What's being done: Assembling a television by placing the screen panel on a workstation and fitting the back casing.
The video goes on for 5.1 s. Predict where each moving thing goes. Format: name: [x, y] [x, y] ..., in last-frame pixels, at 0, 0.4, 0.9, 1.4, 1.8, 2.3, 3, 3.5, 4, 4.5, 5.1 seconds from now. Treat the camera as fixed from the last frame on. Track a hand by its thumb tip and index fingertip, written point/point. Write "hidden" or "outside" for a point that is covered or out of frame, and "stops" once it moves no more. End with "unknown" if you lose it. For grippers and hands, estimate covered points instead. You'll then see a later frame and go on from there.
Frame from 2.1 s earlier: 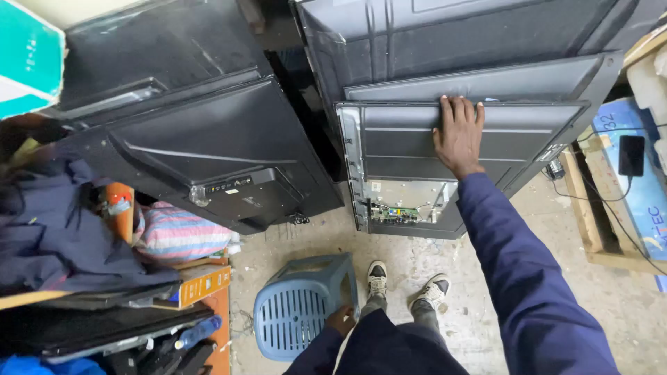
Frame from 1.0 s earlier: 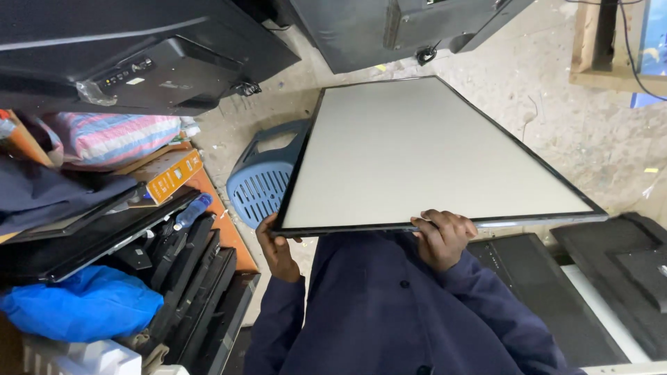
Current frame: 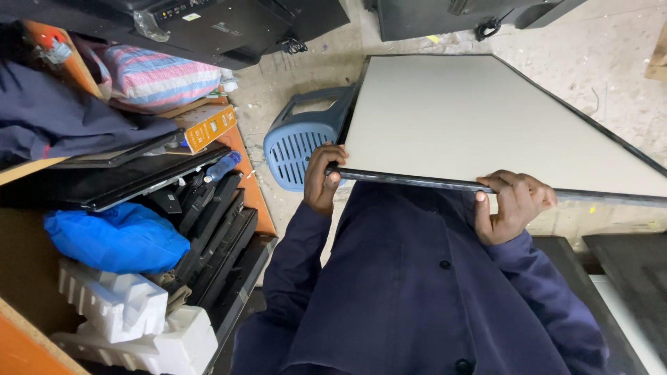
black-framed TV panel with white face: [453, 125] [454, 139] [460, 145] [467, 149] [488, 149] [496, 155] [469, 175] [487, 216] [552, 350] outside outside
left hand: [333, 174]/[345, 165] [342, 202]/[350, 192] [346, 217]/[351, 201] [343, 200]/[348, 189] [406, 192]/[408, 181] [407, 194]/[407, 179] [393, 235]/[401, 219] [377, 134]/[386, 159] [497, 228]/[481, 209] [585, 330]/[595, 305] outside
right hand: [482, 191]/[479, 182] [468, 218]/[473, 204] [464, 229]/[467, 216] [472, 219]/[470, 202] [477, 205]/[478, 192] [477, 206]/[477, 187] [481, 221]/[485, 205] [521, 296]/[526, 291] outside outside outside

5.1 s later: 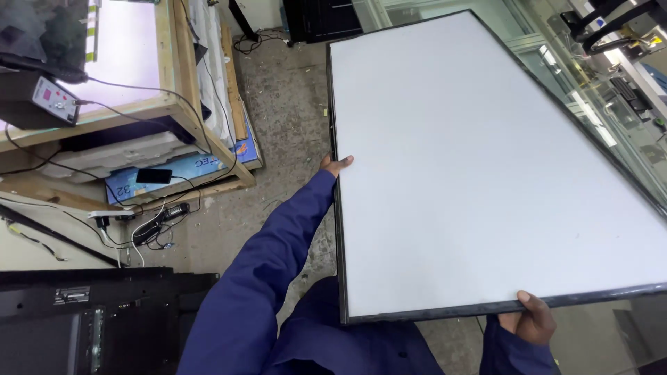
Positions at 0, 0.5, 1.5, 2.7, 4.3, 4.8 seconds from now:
black-framed TV panel with white face: [469, 177] [458, 155] [479, 124] [469, 111] hidden [458, 125]
left hand: [350, 156]/[327, 155] [379, 135]/[360, 129] [400, 126]/[393, 125] [428, 260]/[430, 244] [443, 236]/[443, 235] unknown
right hand: [525, 293]/[521, 281] [503, 273]/[507, 247] [530, 208]/[522, 204] [555, 267]/[565, 278] unknown

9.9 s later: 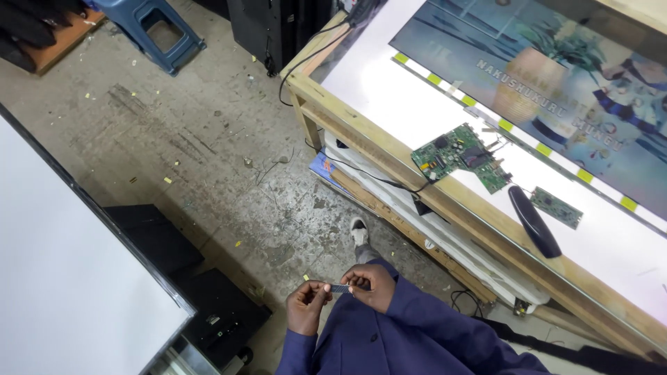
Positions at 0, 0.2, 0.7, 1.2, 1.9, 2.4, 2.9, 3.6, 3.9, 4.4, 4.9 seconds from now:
black-framed TV panel with white face: [68, 276] [68, 276] [68, 276] [54, 279] [57, 271] [23, 253] [17, 258] outside outside stops
small thin metal blade: [339, 288] [313, 247] [235, 180] [140, 136] [55, 161] [49, 128] outside outside outside stops
left hand: [328, 286]/[329, 288] [310, 247]/[307, 250] [194, 220]/[184, 227] [129, 233]/[122, 235] [136, 234]/[130, 235] [33, 136]/[38, 156] outside outside outside outside outside
right hand: [349, 286]/[343, 285] [311, 250]/[310, 247] [238, 180]/[239, 183] [146, 140]/[146, 142] [48, 162]/[69, 160] [41, 126]/[56, 131] outside outside outside stops

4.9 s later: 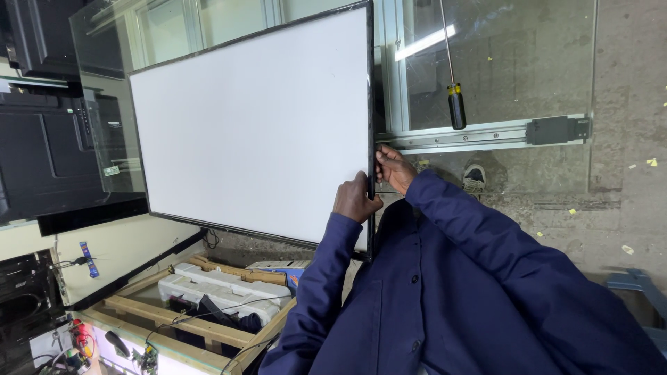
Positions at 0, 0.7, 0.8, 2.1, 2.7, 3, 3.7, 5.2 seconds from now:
black-framed TV panel with white face: [257, 133] [255, 133] [255, 132] [252, 140] [253, 145] stops
small thin metal blade: [376, 151] [377, 149] [377, 147] [374, 131] [376, 136] [378, 120] [379, 118] [375, 126]
left hand: [376, 196]/[365, 187] [377, 197]/[368, 186] [377, 197]/[368, 187] [371, 214]/[363, 198] [375, 179]/[366, 166] [373, 184]/[365, 171] [375, 194]/[366, 179] [368, 196]/[362, 182]
right hand: [374, 154]/[369, 152] [376, 149]/[377, 154] [377, 148]/[378, 154] [372, 131]/[371, 135] [375, 135]/[375, 140] [378, 121]/[375, 126] [378, 119]/[375, 118] [374, 125]/[374, 132]

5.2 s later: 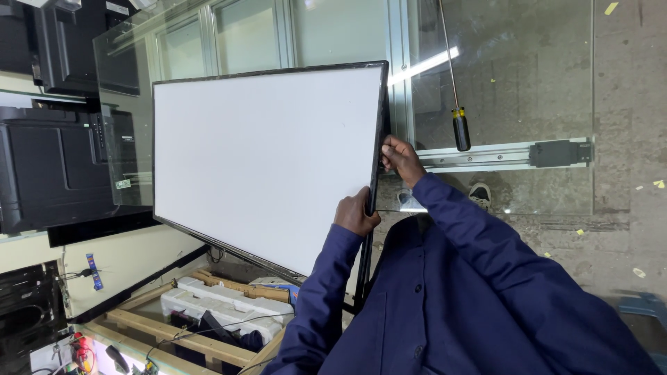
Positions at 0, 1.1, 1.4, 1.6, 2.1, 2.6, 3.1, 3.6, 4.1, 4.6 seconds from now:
black-framed TV panel with white face: [266, 167] [265, 173] [263, 177] [263, 179] [253, 212] [252, 210] [238, 225] [227, 206] [254, 220] [251, 201]
left hand: [375, 214]/[369, 201] [375, 216]/[371, 209] [378, 227]/[374, 219] [374, 242]/[371, 233] [355, 287]/[356, 270] [354, 292]/[349, 287] [318, 311]/[321, 311] [298, 292]/[297, 289] [350, 265]/[340, 253] [355, 247]/[353, 242]
right hand: [381, 146]/[381, 152] [388, 140]/[386, 146] [399, 116]/[399, 120] [398, 114]/[405, 117] [397, 184]/[407, 188] [399, 177]/[412, 184] [397, 190]/[414, 201] [366, 227]/[376, 232] [371, 234]/[374, 237] [370, 229]/[370, 233]

